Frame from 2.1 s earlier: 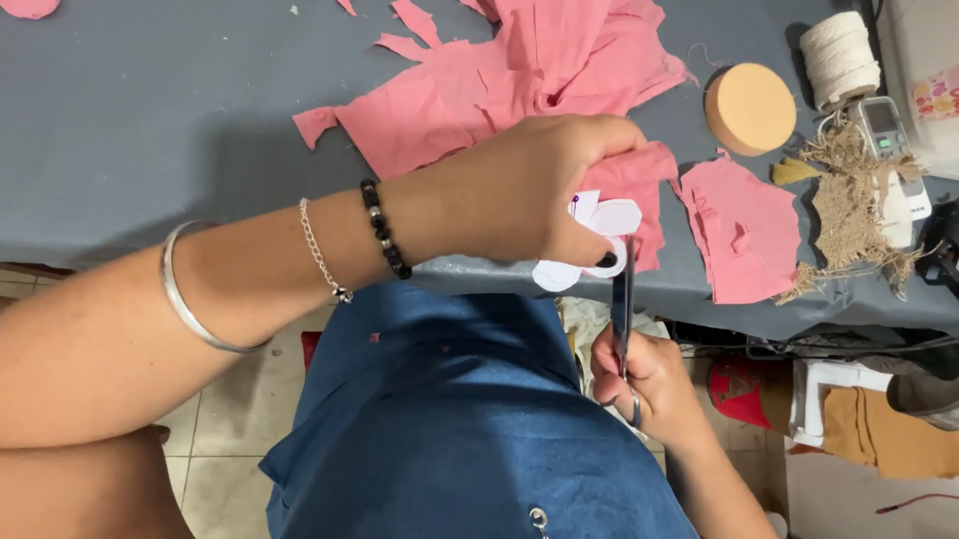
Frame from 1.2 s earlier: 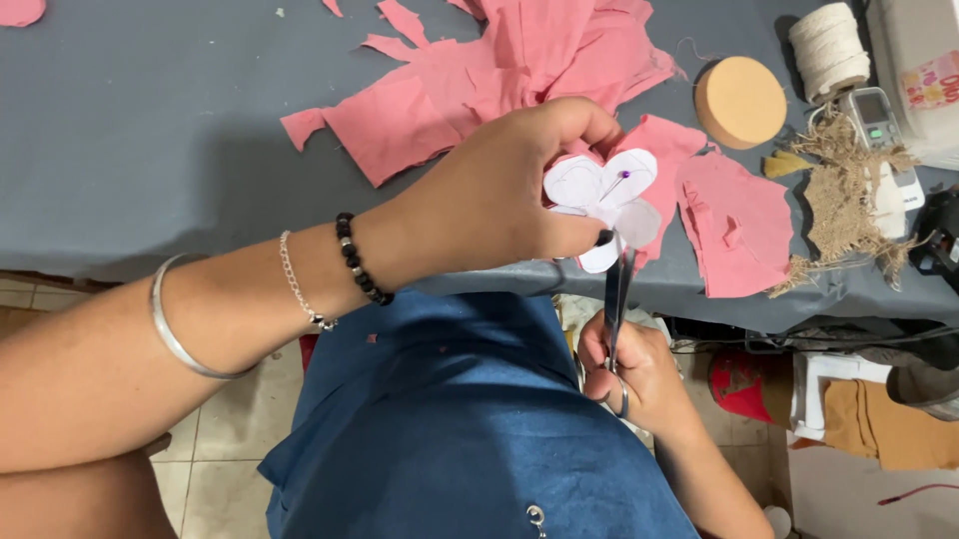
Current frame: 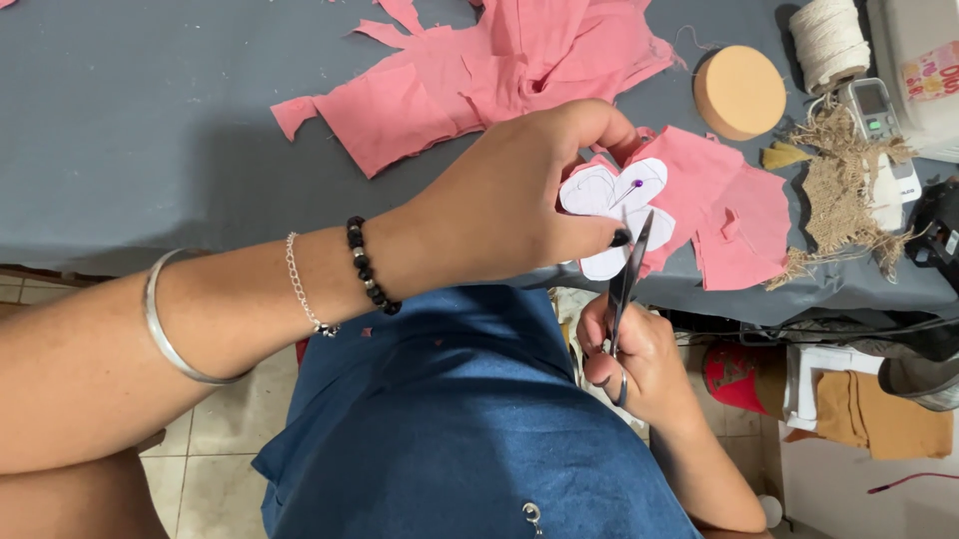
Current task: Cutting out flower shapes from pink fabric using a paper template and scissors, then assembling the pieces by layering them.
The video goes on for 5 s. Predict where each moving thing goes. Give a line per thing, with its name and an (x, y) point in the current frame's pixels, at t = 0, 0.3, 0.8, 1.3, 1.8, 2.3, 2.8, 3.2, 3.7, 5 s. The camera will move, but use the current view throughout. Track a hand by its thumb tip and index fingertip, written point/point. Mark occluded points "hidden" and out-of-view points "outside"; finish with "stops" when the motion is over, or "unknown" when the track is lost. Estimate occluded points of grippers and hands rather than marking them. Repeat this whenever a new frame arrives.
white paper flower template with pink fabric flower: (617, 213) (620, 217) (612, 228) (606, 224) (603, 226) (590, 212) (559, 249) (562, 267) (572, 287) (631, 307)
pink fabric offcut: (689, 177) (687, 175) (677, 188) (661, 180) (643, 176) (652, 160) (603, 187) (571, 193) (563, 218) (611, 255)
purple-headed pin: (637, 183) (640, 188) (636, 201) (627, 199) (631, 204) (607, 186) (556, 220) (537, 244) (541, 255) (599, 279)
left hand: (600, 230)/(626, 172) (597, 233)/(631, 172) (593, 246)/(636, 171) (573, 239)/(623, 166) (577, 239)/(609, 188) (579, 238)/(596, 150) (572, 256)/(557, 161) (578, 276)/(573, 224) (587, 263)/(542, 265) (647, 285)/(616, 271)
right hand: (605, 370)/(597, 346) (605, 366)/(600, 348) (609, 379)/(598, 355) (593, 368)/(597, 356) (596, 368)/(603, 361) (610, 385)/(600, 363) (610, 398)/(597, 367) (620, 393)/(604, 361) (622, 391)/(600, 362) (619, 396)/(579, 359)

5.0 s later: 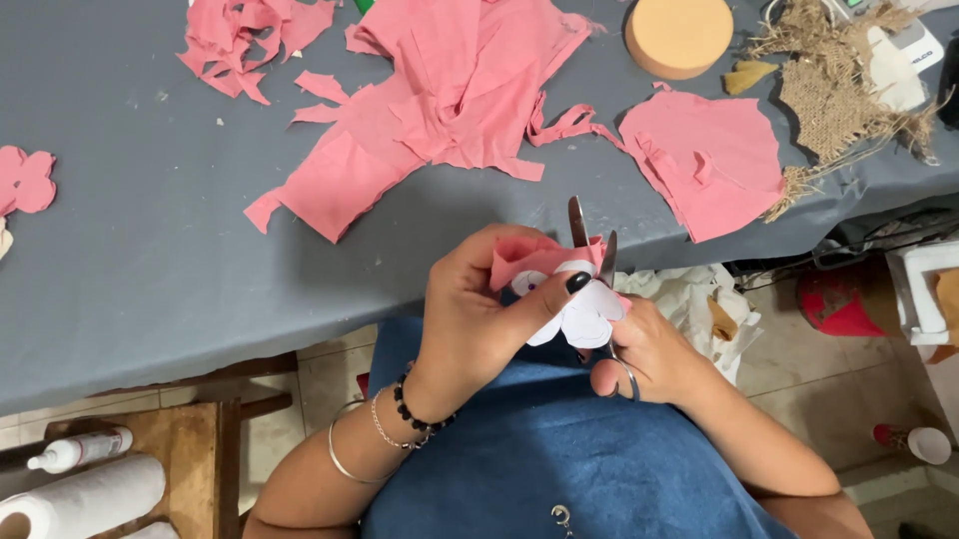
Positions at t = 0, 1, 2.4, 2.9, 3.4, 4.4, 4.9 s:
metal scissors: (602, 292) (593, 271) (593, 294) stops
white paper flower template with pink fabric flower: (569, 302) (563, 293) (507, 286) (502, 277) (505, 274) (503, 250) (517, 257)
pink fabric offcut: (536, 259) (523, 252) (515, 228) (526, 213) (521, 207) (558, 199) (584, 220)
purple-headed pin: (532, 284) (527, 279) hidden hidden hidden (513, 223) (528, 241)
left hand: (576, 278)/(550, 271) (564, 261)/(545, 251) (522, 269)/(452, 259) (520, 258)/(468, 232) (516, 260)/(503, 218) (521, 264)/(495, 194) (536, 272)/(525, 215)
right hand: (612, 384)/(584, 352) (593, 375)/(582, 351) (590, 372)/(595, 348) (578, 367)/(595, 347) (577, 359)/(596, 348) (578, 377)/(589, 347) (581, 372)/(591, 345)

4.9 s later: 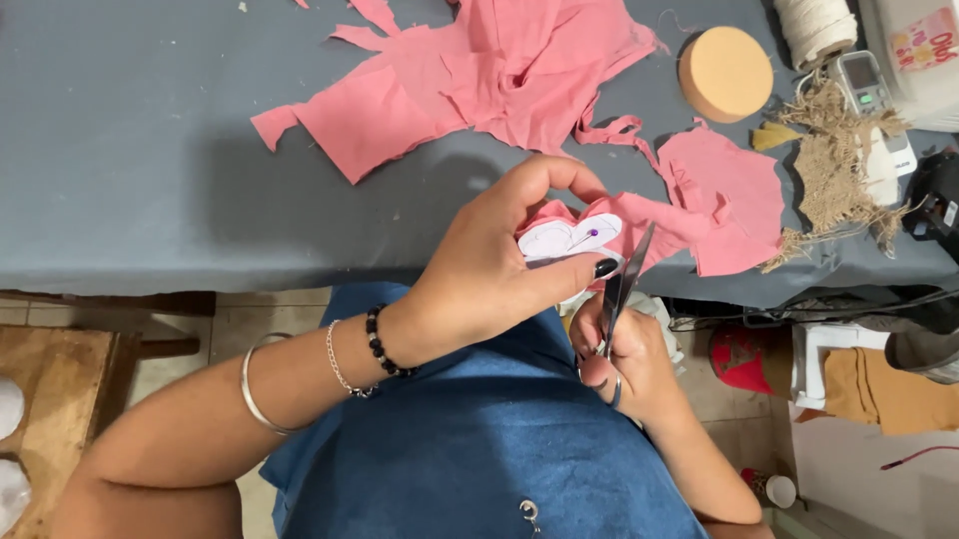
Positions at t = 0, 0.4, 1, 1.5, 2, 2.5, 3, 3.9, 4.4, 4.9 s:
white paper flower template with pink fabric flower: (575, 246) (579, 247) (577, 246) (580, 225) (594, 237) (591, 231) (588, 227) (600, 231) (595, 230) (562, 278)
pink fabric offcut: (659, 225) (659, 225) (648, 237) (641, 258) (642, 267) (550, 292) (548, 296) (523, 311) (530, 312) (642, 253)
purple-headed pin: (592, 232) (600, 232) (596, 231) (617, 228) (619, 239) (621, 250) (628, 242) (632, 258) (624, 252) (591, 259)
left hand: (593, 266)/(596, 205) (586, 271)/(604, 202) (570, 266)/(599, 200) (577, 258)/(600, 177) (573, 254)/(616, 186) (567, 256)/(614, 171) (565, 277)/(595, 187) (568, 269)/(603, 185) (586, 278)/(612, 197) (562, 288)/(580, 207)

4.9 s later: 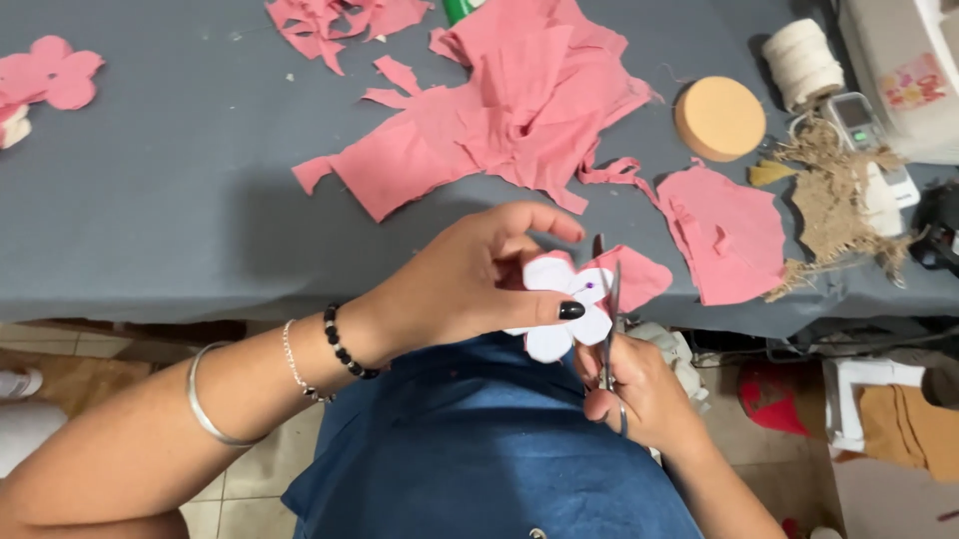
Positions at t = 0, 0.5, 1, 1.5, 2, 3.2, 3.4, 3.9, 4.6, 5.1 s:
metal scissors: (607, 332) (608, 332) (607, 333) (614, 325) (615, 326) (609, 312) (608, 310) (603, 309) (607, 312) (614, 314)
white paper flower template with pink fabric flower: (563, 302) (566, 316) (571, 318) (584, 325) (591, 316) (607, 318) (618, 317) (612, 309) (601, 304) (586, 299)
pink fabric offcut: (635, 279) (622, 280) (640, 291) (635, 280) (636, 274) (650, 265) (665, 262) (657, 252) (649, 251) (644, 243)
purple-headed pin: (589, 284) (585, 294) (585, 294) (600, 301) (606, 297) (612, 292) (622, 290) (616, 281) (604, 276) hidden
left hand: (563, 311)/(579, 239) (584, 302)/(579, 306) (574, 303)/(569, 315) (591, 308)/(581, 315) (598, 304)/(588, 312) (611, 297)/(602, 303) (624, 291)/(619, 296) (623, 287)/(614, 290) (609, 284)/(598, 285) (590, 280)/(582, 270)
right hand: (603, 407)/(596, 377) (608, 410)/(588, 379) (611, 410)/(587, 374) (602, 408)/(578, 368) (611, 409)/(576, 372) (597, 411)/(565, 370) (596, 409)/(564, 371) (586, 393)/(576, 370) (575, 385)/(591, 373) (589, 380)/(591, 371)

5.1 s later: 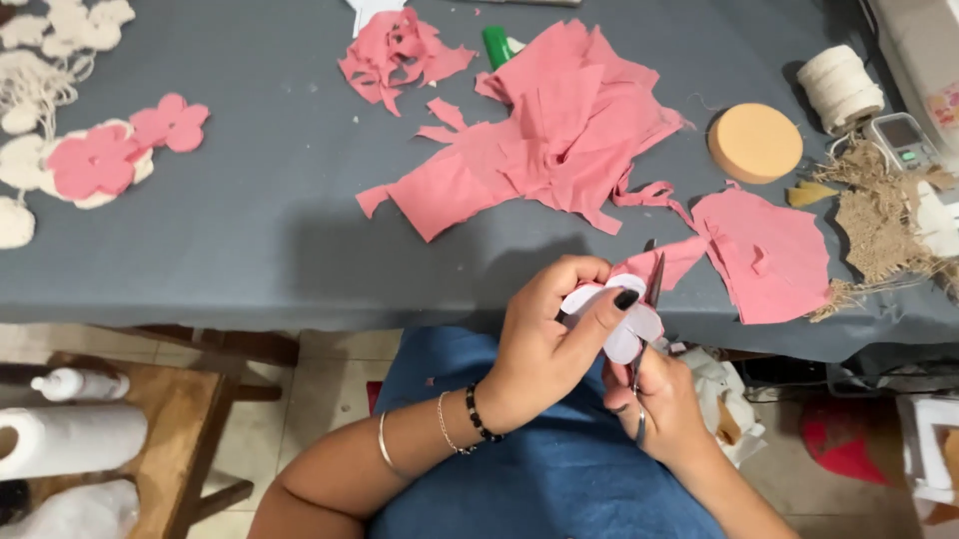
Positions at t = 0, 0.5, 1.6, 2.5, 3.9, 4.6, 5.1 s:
metal scissors: (646, 332) (651, 329) (651, 328) (695, 281) (697, 250) (733, 226) (611, 253)
white paper flower template with pink fabric flower: (614, 314) (609, 310) (599, 292) (625, 232) (631, 202) (628, 201) (520, 155)
pink fabric offcut: (668, 262) (679, 286) (669, 279) (618, 303) (623, 291) stops
left hand: (618, 296)/(611, 287) (623, 285)/(621, 291) (606, 283)/(590, 296) (650, 222)/(624, 231) (652, 203)/(637, 205) (661, 204)/(627, 210) (532, 146)/(541, 140)
right hand: (621, 394)/(624, 388) (640, 407)/(630, 383) (636, 398)/(641, 387) (671, 340)/(691, 336) (677, 329)/(682, 306) (707, 282)/(718, 288) (612, 302)/(637, 278)

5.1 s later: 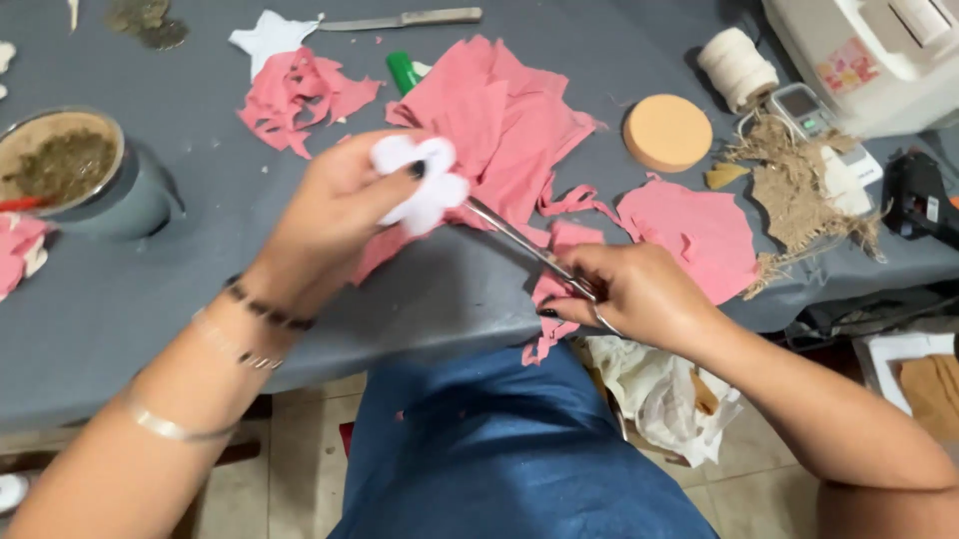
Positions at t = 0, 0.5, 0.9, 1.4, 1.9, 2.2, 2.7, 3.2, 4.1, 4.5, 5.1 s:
metal scissors: (542, 258) (790, 105) (656, 145) (677, 161) stops
white paper flower template with pink fabric flower: (420, 181) (396, 242) (501, 191) (442, 132) (448, 137) (449, 141) (455, 149) (450, 156) (459, 179) (453, 284) (451, 291)
pink fabric offcut: (557, 289) (735, 89) (673, 176) (689, 167) stops
purple-headed pin: hidden (411, 216) (520, 164) (452, 106) (475, 109) (477, 112) (477, 117) (469, 128) hidden hidden hidden
left hand: (428, 171)/(439, 162) (397, 226)/(418, 218) (493, 176)/(524, 144) (433, 121)/(453, 90) (424, 147)/(436, 104) (421, 143)/(440, 98) (437, 151)/(452, 120) (436, 157)/(440, 112) (436, 170)/(450, 133) (469, 314)/(470, 312) (423, 321)/(430, 309)
right hand: (550, 306)/(571, 278) (693, 135)/(714, 122) (716, 185)/(703, 138) (466, 102)/(484, 67) (477, 112)/(493, 98) (480, 120)/(488, 104) (485, 129)/(488, 120) (480, 140)/(482, 134) (538, 236)/(545, 234) (540, 281)/(549, 259) (499, 290)/(486, 283)

